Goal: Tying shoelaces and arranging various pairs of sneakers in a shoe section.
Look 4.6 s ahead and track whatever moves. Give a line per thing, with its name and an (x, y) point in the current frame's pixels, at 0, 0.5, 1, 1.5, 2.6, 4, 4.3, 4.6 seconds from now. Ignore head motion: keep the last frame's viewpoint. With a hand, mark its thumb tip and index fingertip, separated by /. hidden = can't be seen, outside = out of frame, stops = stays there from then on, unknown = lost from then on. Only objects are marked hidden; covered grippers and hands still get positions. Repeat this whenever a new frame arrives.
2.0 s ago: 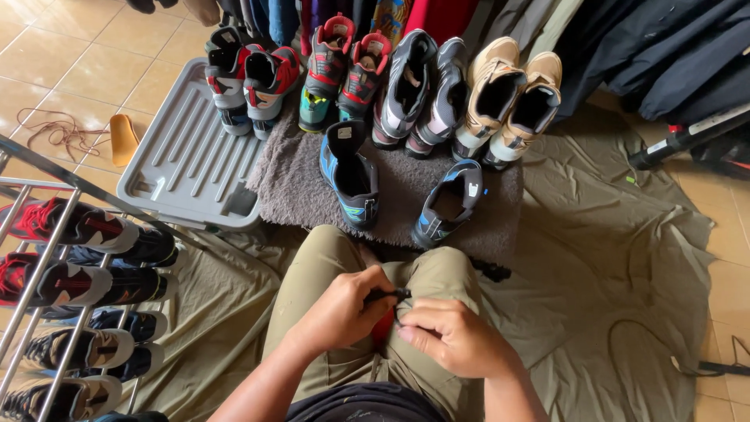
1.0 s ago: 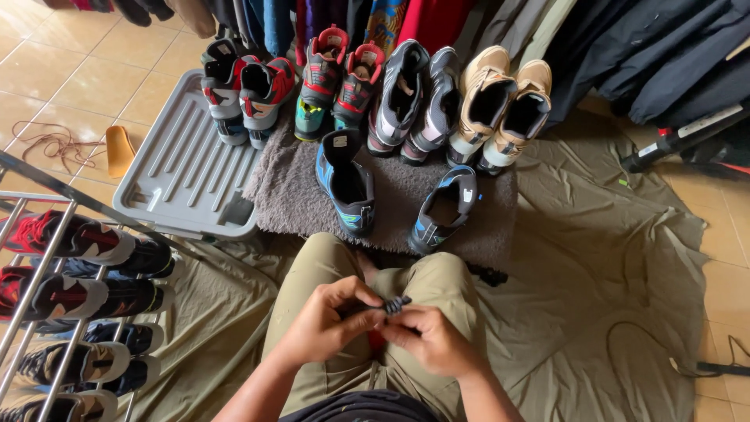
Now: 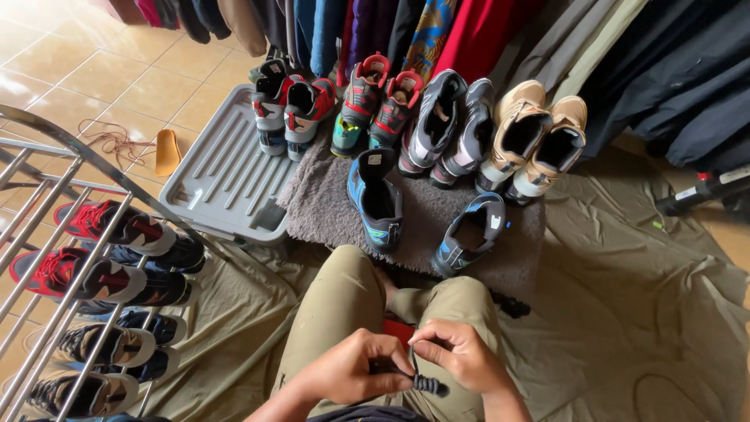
dark grey shoelace: (422, 383) (415, 384) (408, 331) (415, 320) (426, 321) (436, 323) (419, 337) (445, 334)
left hand: (403, 383)/(403, 378) (397, 383)/(401, 374) (402, 339)/(406, 330) (401, 329)/(403, 323) (405, 335)/(406, 329) (411, 335)/(412, 325) (405, 341)/(410, 334) (415, 340)/(414, 337)
right hand: (416, 351)/(414, 354) (417, 360)/(418, 365) (421, 353)/(421, 355) (408, 363)/(406, 364) (411, 351)/(415, 332) (415, 346)/(414, 350) (428, 348)/(427, 351) (421, 333)/(417, 335)

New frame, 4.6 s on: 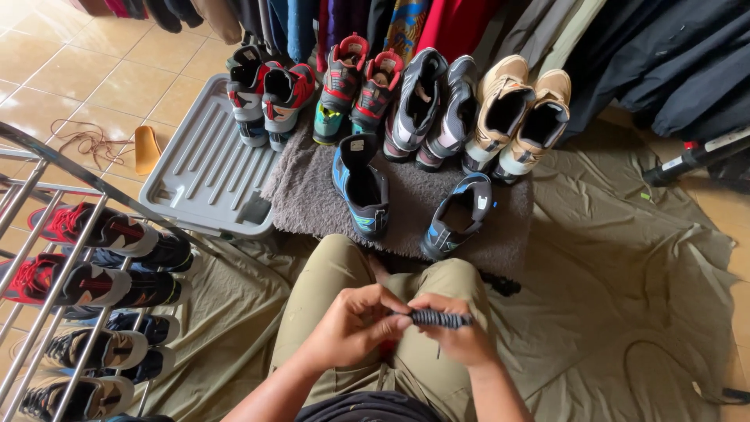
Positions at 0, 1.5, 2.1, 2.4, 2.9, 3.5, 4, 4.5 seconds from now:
dark grey shoelace: (435, 318) (425, 289) (420, 275) (418, 273) (417, 272) (407, 282) (387, 285) (376, 247)
left hand: (405, 325)/(404, 322) (403, 306)/(411, 293) (401, 298)/(405, 289) (405, 300)/(405, 291) (403, 304)/(402, 294) (395, 308)/(393, 303) (390, 306)/(390, 308) (376, 282)/(376, 277)
right hand: (412, 318)/(408, 321) (414, 310)/(406, 303) (412, 300)/(416, 293) (415, 298)/(427, 290) (410, 296)/(408, 281) (403, 303)/(396, 295) (386, 306)/(388, 295) (391, 262)/(390, 254)

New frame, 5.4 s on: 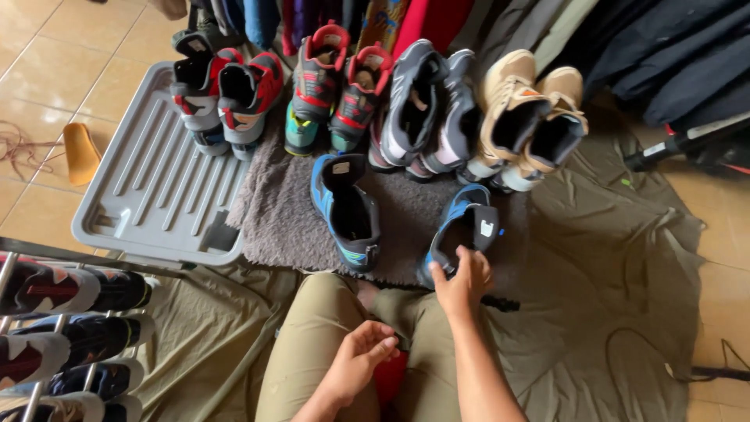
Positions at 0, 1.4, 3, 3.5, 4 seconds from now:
blue and black sneaker: (346, 211) (362, 225) (128, 92) (171, 96) (116, 97)
blue and black sneaker: (461, 232) (411, 233) (173, 99) (206, 108) (151, 108)
left hand: (391, 343)/(394, 336) (404, 250)/(385, 255) (157, 114)/(153, 114) (203, 119)/(191, 114) (217, 164)/(200, 149)
right hand: (434, 264)/(455, 246) (404, 294)/(409, 268) unknown

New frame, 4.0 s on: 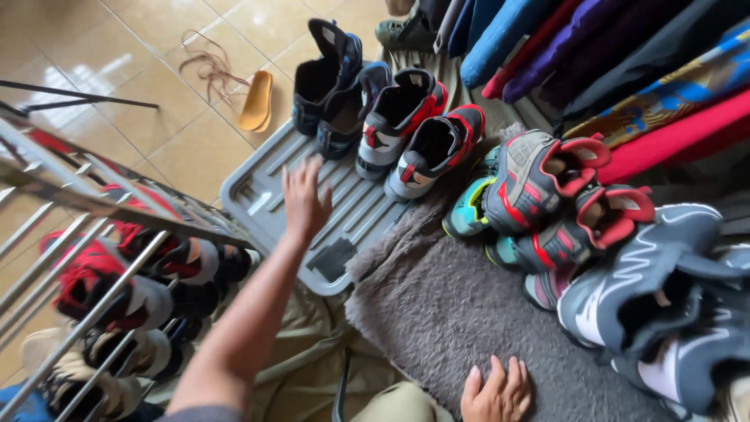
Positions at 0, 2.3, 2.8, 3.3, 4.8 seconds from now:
red and grey sneaker with red laces: (158, 240) (127, 194) (140, 191) (150, 225) (494, 367)
red and grey sneaker with red laces: (103, 287) (74, 272) (92, 271) (86, 297) (496, 309)
left hand: (329, 186)/(319, 161) (138, 269)/(129, 265) (156, 243)/(145, 220) (181, 286)/(164, 270) (470, 341)/(473, 334)

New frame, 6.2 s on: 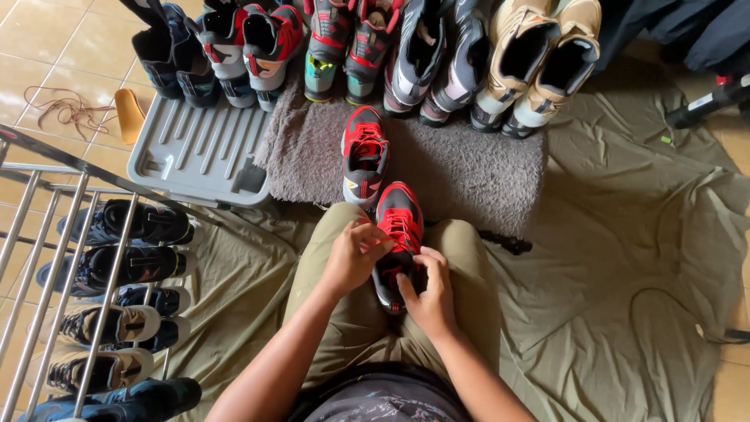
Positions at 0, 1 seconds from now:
left hand: (390, 247)/(385, 240) (377, 276)/(378, 229)
right hand: (399, 275)/(410, 264) (442, 275)/(443, 269)

